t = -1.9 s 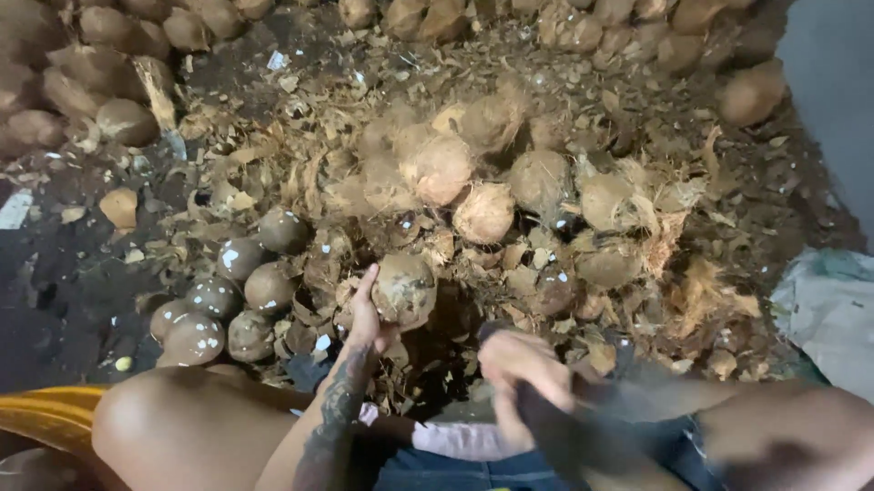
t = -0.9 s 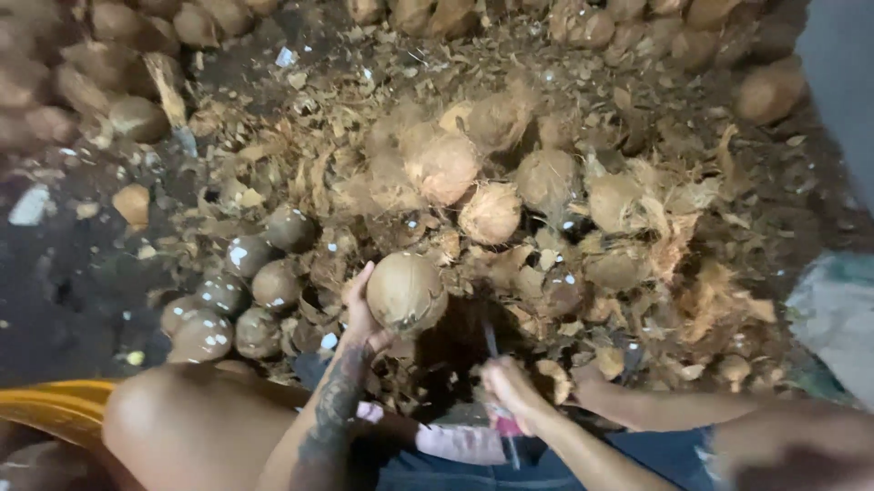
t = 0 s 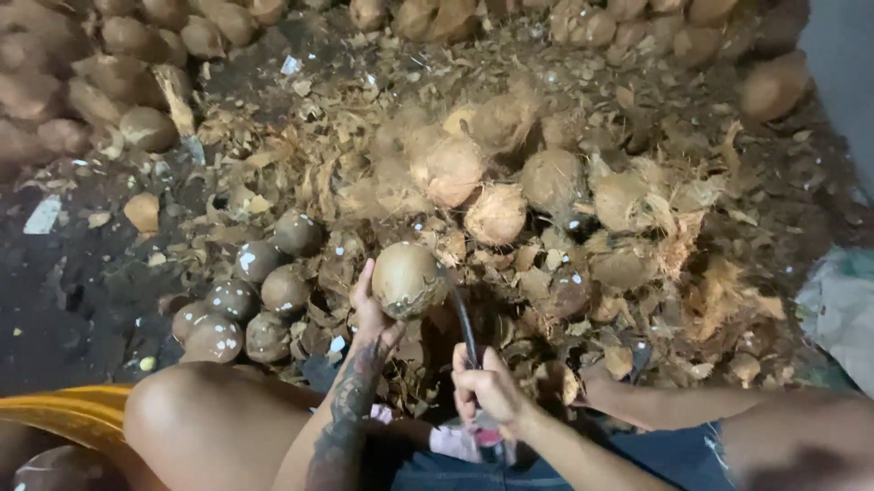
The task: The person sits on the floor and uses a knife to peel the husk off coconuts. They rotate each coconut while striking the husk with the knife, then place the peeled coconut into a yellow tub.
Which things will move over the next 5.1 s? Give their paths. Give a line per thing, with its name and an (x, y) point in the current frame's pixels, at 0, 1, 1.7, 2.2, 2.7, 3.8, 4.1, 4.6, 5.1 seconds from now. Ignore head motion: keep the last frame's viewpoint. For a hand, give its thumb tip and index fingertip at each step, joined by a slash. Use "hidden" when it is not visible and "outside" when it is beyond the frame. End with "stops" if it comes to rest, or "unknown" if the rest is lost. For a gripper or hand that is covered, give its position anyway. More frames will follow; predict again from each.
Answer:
curved knife with pink and black handle: (471, 355) (501, 330) (496, 330) (475, 353) (484, 338) (463, 357) (472, 344) (532, 361) (472, 354)
smooth peeled coconut with white nicks: (407, 280) (401, 285) (409, 303) (410, 285) (419, 278) (413, 288) (418, 287) (409, 288) (411, 287)
left hand: (367, 261)/(404, 257) (361, 266)/(404, 262) (366, 269)/(397, 275) (369, 267)/(396, 261) (377, 269)/(405, 257) (387, 270)/(405, 264) (388, 270)/(411, 264) (372, 268)/(394, 263) (386, 271)/(393, 253)
right hand: (461, 392)/(467, 382) (486, 373)/(495, 374) (482, 363)/(488, 362) (474, 369)/(477, 369) (461, 341)/(467, 350) (461, 397)/(464, 379) (451, 377)/(459, 370) (489, 403)/(503, 401) (457, 387)/(464, 383)

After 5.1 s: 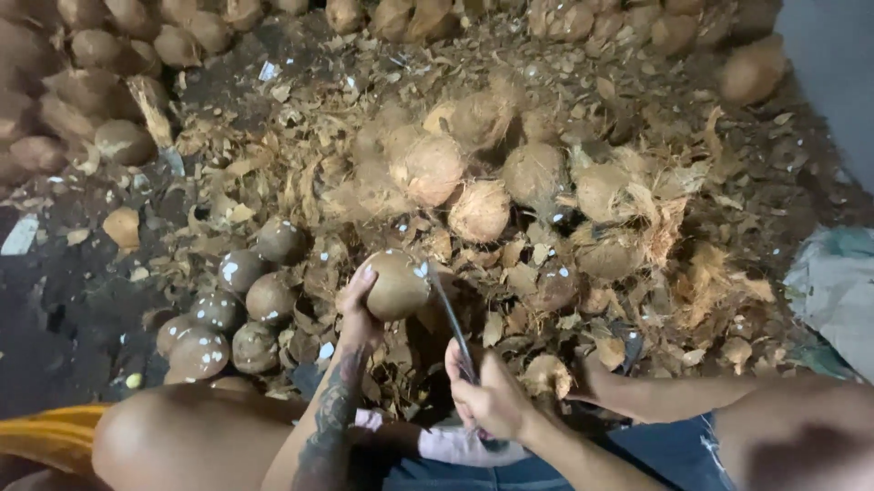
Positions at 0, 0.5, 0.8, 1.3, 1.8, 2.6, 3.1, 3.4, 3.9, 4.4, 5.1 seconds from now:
curved knife with pink and black handle: (462, 348) (486, 336) (464, 354) (483, 326) (439, 353) (434, 332) (479, 295) (463, 290) (449, 276) (450, 254) (450, 254)
smooth peeled coconut with white nicks: (397, 284) (391, 283) (394, 287) (391, 303) (384, 296) (402, 291) (392, 285) (369, 297) (378, 304) (242, 266) (203, 299)
left hand: (371, 270)/(378, 250) (353, 270)/(375, 256) (370, 266)/(385, 262) (357, 274)/(385, 274) (357, 273)/(386, 273) (388, 280)/(380, 271) (372, 273)/(371, 259) (354, 283)/(343, 289) (383, 282)/(363, 285) (219, 259)/(216, 250) (166, 311)/(146, 319)
right hand: (449, 383)/(455, 378) (480, 350)/(481, 353) (475, 374)/(466, 369) (476, 356)/(476, 353) (458, 386)/(450, 351) (438, 370)/(437, 335) (467, 324)/(474, 317) (473, 323)/(483, 305) (433, 317)/(445, 288) (280, 295)/(277, 221) (245, 320)/(216, 277)

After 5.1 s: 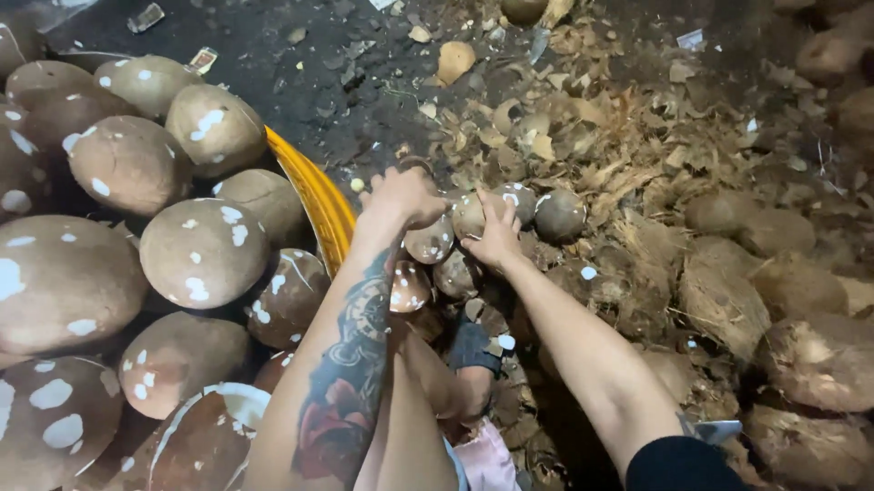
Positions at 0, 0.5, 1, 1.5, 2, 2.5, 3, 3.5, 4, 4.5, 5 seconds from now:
curved knife with pink and black handle: (710, 432) (710, 432) (685, 458) (662, 482) (670, 488) outside outside outside outside outside outside
left hand: (446, 201)/(420, 181) (448, 204)/(421, 179) (466, 217)/(440, 190) (493, 251)/(486, 224) (570, 374)/(567, 349) (480, 413)/(472, 393) (555, 422)/(553, 387) (565, 438)/(581, 390) (570, 458)/(588, 378) (574, 474)/(582, 385) (547, 434)/(579, 368)
right hand: (462, 245)/(478, 191) (486, 254)/(489, 199) (543, 270)/(545, 249) (664, 469)/(655, 464) outside outside outside outside outside outside outside

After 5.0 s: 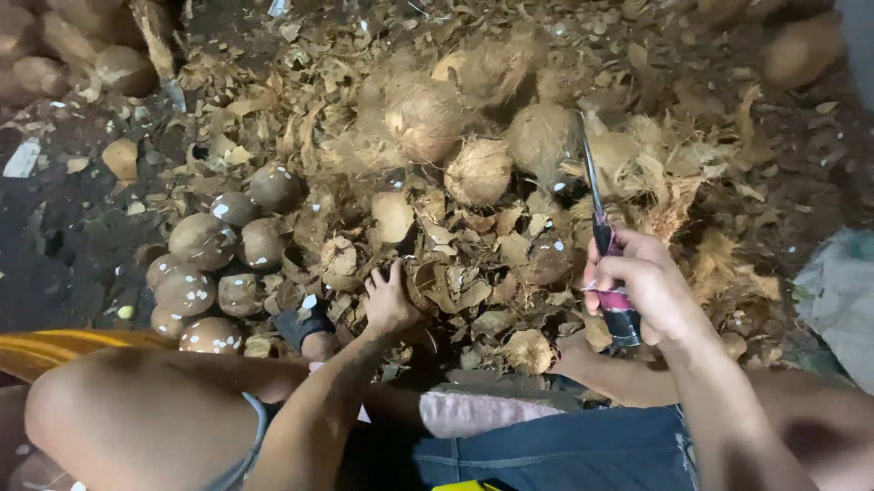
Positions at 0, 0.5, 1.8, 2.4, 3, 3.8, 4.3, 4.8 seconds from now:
curved knife with pink and black handle: (601, 229) (621, 205) (663, 193) (668, 193) (629, 184) (589, 235) (629, 235) (323, 332)
left hand: (420, 322)/(397, 262) (479, 344)/(451, 280) (424, 343)/(433, 327) (422, 329)/(409, 287) (415, 320)/(409, 293) (341, 237)/(378, 223) (335, 248)/(375, 235) (327, 251)/(352, 238)
right hand: (596, 286)/(590, 264) (610, 270)/(611, 259) (653, 269)/(649, 247) (656, 268)/(649, 245) (633, 268)/(627, 253) (582, 288)/(582, 284) (537, 328)/(546, 331) (461, 338)/(456, 325)

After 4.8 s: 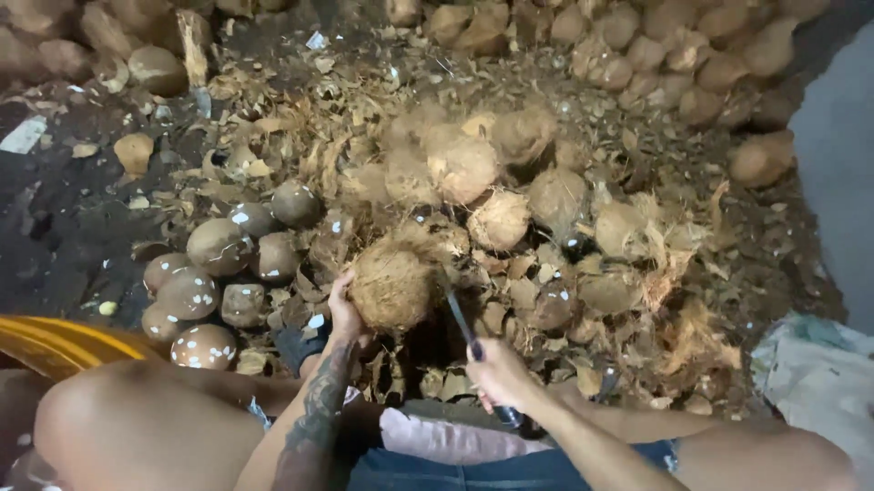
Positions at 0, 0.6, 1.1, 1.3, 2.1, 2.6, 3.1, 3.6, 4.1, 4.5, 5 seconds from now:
curved knife with pink and black handle: (468, 334) (460, 338) (457, 332) (483, 319) (533, 315) stops
large hairy brown coconut: (393, 284) (379, 292) (371, 282) (368, 275) (393, 275) (458, 328) (474, 327) (462, 327) (476, 318) (454, 302) (456, 270)
strip of brown husk fiber: hidden hidden hidden hidden hidden (459, 281) (462, 263) (455, 226) (560, 201) (717, 134) (695, 214)
left hand: (349, 271)/(371, 261) (335, 271)/(357, 264) (322, 280)/(348, 268) (321, 284)/(346, 270) (356, 272)/(381, 253) (439, 310)/(444, 266) (472, 324)/(473, 279) (454, 321)/(462, 263) (452, 319)/(483, 255) (473, 264)/(504, 236) (453, 229)/(495, 229)
right hand: (471, 368)/(466, 356) (460, 359)/(463, 375) (459, 363)/(461, 371) (466, 349)/(469, 351) (466, 282)/(461, 278) (459, 292)/(469, 284) (470, 258)/(474, 248) (446, 243)/(452, 226) (569, 162)/(582, 179) (752, 104)/(740, 119) (597, 220)/(611, 205)

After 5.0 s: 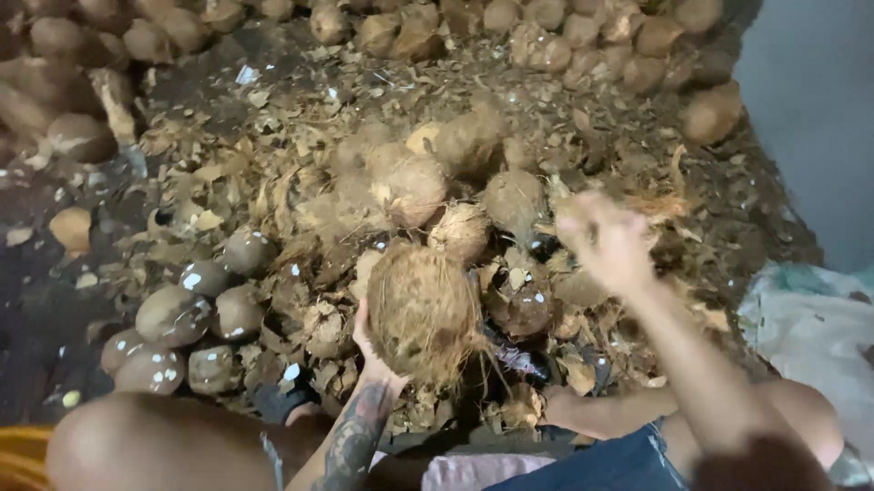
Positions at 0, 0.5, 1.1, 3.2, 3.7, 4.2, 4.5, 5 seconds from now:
curved knife with pink and black handle: (503, 349) (503, 349) (503, 349) (503, 349) (503, 349) (485, 329) (483, 332) (479, 359)
large hairy brown coconut: (421, 311) (426, 283) (427, 308) (479, 289) (411, 276) (336, 300) (345, 322) (352, 326)
reddish-brown clump of husk fiber: hidden hidden (415, 287) (655, 146) (609, 209) (638, 210) stops
left hand: (408, 271)/(456, 258) (373, 277)/(421, 277) (410, 236)/(420, 250) (437, 282)/(474, 247) (340, 243)/(380, 221) (269, 281)/(309, 269) (287, 303)/(336, 291) (306, 316)/(340, 302)
right hand: (561, 227)/(573, 209) (441, 330)/(420, 331) (425, 218)/(427, 267) (776, 90)/(794, 83) (582, 239)/(598, 184) (495, 366)/(506, 358) (507, 372)/(506, 339) (500, 376)/(498, 360)

